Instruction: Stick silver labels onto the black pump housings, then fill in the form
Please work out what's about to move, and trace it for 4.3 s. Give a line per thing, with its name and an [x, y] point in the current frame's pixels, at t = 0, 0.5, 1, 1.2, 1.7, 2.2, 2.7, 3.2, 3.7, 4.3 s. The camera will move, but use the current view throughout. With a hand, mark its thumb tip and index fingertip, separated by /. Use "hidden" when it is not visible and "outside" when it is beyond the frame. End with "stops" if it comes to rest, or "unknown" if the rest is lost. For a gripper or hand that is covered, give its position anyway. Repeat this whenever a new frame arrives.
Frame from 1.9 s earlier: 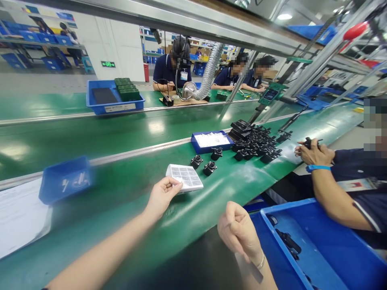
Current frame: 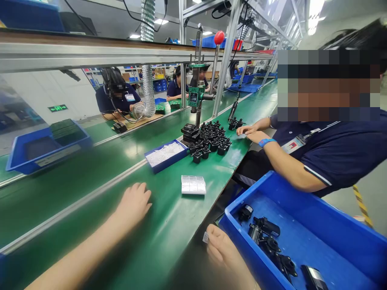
black pump housing: hidden hidden hidden hidden hidden hidden hidden hidden [131, 262] [108, 277]
bunch of black pump housings: hidden hidden hidden hidden [203, 151] [202, 157] [194, 179] [161, 204] [147, 198] [147, 198]
small silver label: [206, 237] [209, 237] hidden hidden hidden hidden hidden [186, 246] [154, 253] [125, 274]
left hand: [151, 198]/[150, 195] [174, 159]/[185, 150] [179, 158]/[187, 147] [198, 156]/[201, 141] [209, 155]/[206, 149] [207, 163]/[207, 154] [199, 191]/[198, 177] [161, 223]/[159, 209] [134, 274]/[136, 245] outside/[125, 255]
right hand: [208, 231]/[211, 242] [199, 199]/[201, 202] [204, 180]/[206, 178] [211, 181]/[211, 180] [209, 182]/[210, 175] [218, 177]/[219, 171] [234, 167]/[229, 160] [219, 189]/[221, 183] [156, 249]/[162, 255] [125, 269]/[132, 277]

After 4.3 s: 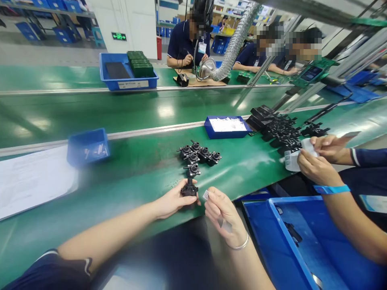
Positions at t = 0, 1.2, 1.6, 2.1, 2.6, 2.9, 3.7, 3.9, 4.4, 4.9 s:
black pump housing: [189, 190] [193, 192] [193, 191] [192, 191] [192, 191] [192, 191] [185, 186] [161, 165] [155, 167] [155, 167]
black pump housing: [193, 169] [193, 169] [193, 169] [193, 169] [193, 169] [193, 169] [193, 169] [193, 169] [193, 169] [192, 183]
small silver label: [206, 195] [195, 199] [193, 200] [192, 200] [192, 200] [193, 201] [182, 193] hidden hidden hidden
small silver label: hidden hidden hidden hidden hidden hidden [214, 217] [213, 205] [217, 201] [219, 203]
small silver label: [227, 226] [217, 225] [215, 226] [214, 226] [214, 226] [214, 226] [229, 230] [233, 229] [237, 228] [240, 229]
left hand: [197, 198]/[197, 184] [191, 187]/[193, 179] [190, 187]/[194, 179] [192, 188]/[194, 179] [193, 190]/[193, 179] [194, 192]/[194, 179] [192, 192]/[188, 175] [170, 174]/[166, 161] [185, 188]/[185, 171] [200, 189]/[193, 167]
right hand: [208, 193]/[211, 200] [199, 195]/[204, 205] [197, 196]/[201, 205] [196, 196]/[199, 205] [196, 196]/[200, 205] [196, 195]/[200, 204] [217, 197]/[213, 192] [220, 201]/[217, 191] [224, 202]/[222, 193] [225, 203]/[224, 196]

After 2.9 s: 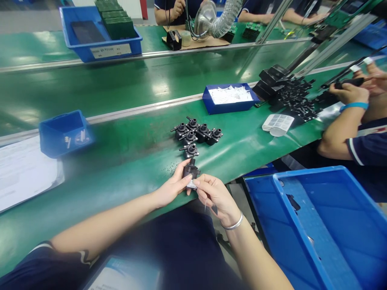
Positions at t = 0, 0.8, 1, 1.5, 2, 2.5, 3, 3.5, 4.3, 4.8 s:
black pump housing: [190, 173] [181, 170] [153, 149] [147, 150] stops
black pump housing: [190, 151] [190, 151] [190, 151] [190, 151] [190, 164] [192, 172] [190, 175] [192, 173] stops
small silver label: [191, 184] [178, 178] hidden hidden hidden hidden hidden hidden hidden hidden
small silver label: hidden [215, 199] [213, 188] [218, 183] [220, 185] [216, 183] [199, 183] [196, 181] stops
small silver label: [215, 209] [231, 212] [236, 212] [241, 210] [243, 210] [239, 208] [224, 203] [219, 198] stops
left hand: [192, 175]/[192, 160] [189, 176]/[185, 158] [163, 158]/[158, 143] [182, 172]/[180, 153] [199, 171]/[190, 148] [203, 173]/[199, 161] [194, 171]/[197, 166] [191, 170]/[193, 161] stops
right hand: [195, 179]/[199, 187] [219, 179]/[214, 173] [221, 183]/[218, 172] [226, 184]/[224, 174] [228, 185]/[226, 177] [221, 184]/[220, 177] [203, 181]/[207, 179] [200, 178]/[208, 179] stops

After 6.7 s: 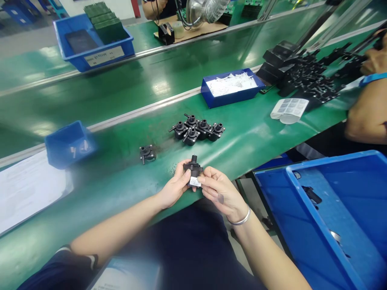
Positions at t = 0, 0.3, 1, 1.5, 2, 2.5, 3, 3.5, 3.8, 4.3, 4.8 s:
black pump housing: [193, 171] [193, 170] [192, 171] [189, 171] [163, 184] [137, 167] [112, 151] stops
black pump housing: [180, 129] [180, 129] [180, 129] [180, 129] [180, 129] [180, 129] [176, 132] [185, 173] stops
small silver label: [221, 198] [220, 198] hidden hidden [213, 176] [219, 179] [221, 180] [204, 182] [191, 185] [186, 187] [186, 187]
left hand: [191, 169]/[193, 162] [191, 169]/[193, 162] [197, 177]/[194, 163] [194, 173]/[192, 166] [171, 185]/[169, 176] [146, 170]/[137, 143] [183, 136]/[172, 122] [189, 173]/[189, 162] [182, 171]/[187, 161] stops
right hand: [199, 178]/[211, 180] [199, 179]/[211, 180] [201, 177]/[211, 179] [220, 173]/[222, 174] [225, 174]/[225, 167] [225, 179]/[227, 170] [228, 181]/[230, 171] [210, 182]/[214, 172] [197, 184]/[202, 174] [189, 186]/[197, 174] [190, 186]/[197, 174]

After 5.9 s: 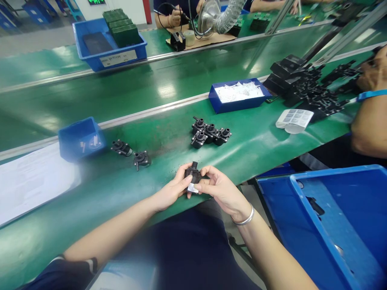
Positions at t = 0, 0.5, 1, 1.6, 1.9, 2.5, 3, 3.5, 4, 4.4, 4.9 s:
sheet of silver labels: [294, 119] [294, 119] [294, 119] [294, 119] [294, 119] [294, 119] [294, 119] [294, 119] [280, 119] [309, 131] [292, 161]
black pump housing: [141, 160] [141, 160] [141, 160] [141, 160] [144, 160] [228, 197] [376, 260] hidden hidden hidden hidden
black pump housing: [121, 148] [121, 148] [121, 148] [121, 148] [121, 148] [223, 180] [373, 246] hidden hidden hidden hidden
black pump housing: [193, 176] [193, 177] [184, 173] [106, 179] [115, 171] [223, 200] [362, 250] hidden hidden hidden hidden
small silver label: [192, 188] [195, 190] [181, 181] hidden hidden hidden hidden hidden hidden hidden hidden
left hand: [192, 175]/[194, 165] [196, 182]/[195, 166] [197, 184]/[188, 165] [129, 182]/[117, 169] [129, 170]/[114, 151] [216, 199]/[234, 173] [367, 262]/outside [289, 195]/[304, 193] [263, 183]/[274, 179] [341, 127]/[354, 102] [361, 143]/[321, 144]
right hand: [197, 187]/[204, 176] [197, 187]/[204, 177] [217, 177]/[220, 174] [182, 177]/[183, 163] [143, 174]/[128, 141] [221, 208]/[237, 165] [354, 248]/[376, 237] [331, 131]/[337, 121] [303, 115]/[301, 114] [333, 117]/[336, 107] [344, 146]/[328, 151]

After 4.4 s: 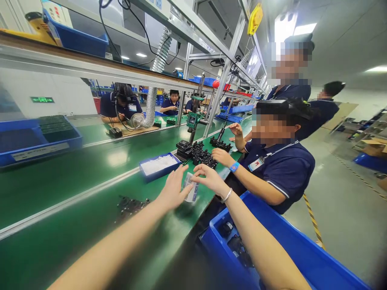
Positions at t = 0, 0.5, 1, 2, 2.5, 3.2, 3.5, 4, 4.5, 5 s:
sheet of silver labels: [191, 188] [182, 217] [186, 224] [172, 212] [168, 203] [164, 239] [144, 263] [117, 257] outside [77, 264]
torn piece of label sheet: hidden hidden hidden [206, 218] [214, 196] [221, 179] [223, 162] [223, 162] hidden hidden
left hand: [192, 186]/[192, 172] [196, 196]/[189, 199] [196, 201]/[188, 208] [187, 192]/[179, 199] [179, 184]/[171, 192] [166, 207]/[161, 216] [143, 224]/[142, 235] [103, 243]/[108, 231] outside/[71, 285] [57, 281]/[71, 266]
right hand: [192, 179]/[194, 172] [193, 199]/[195, 202] [194, 205]/[198, 210] [198, 197]/[203, 203] unknown

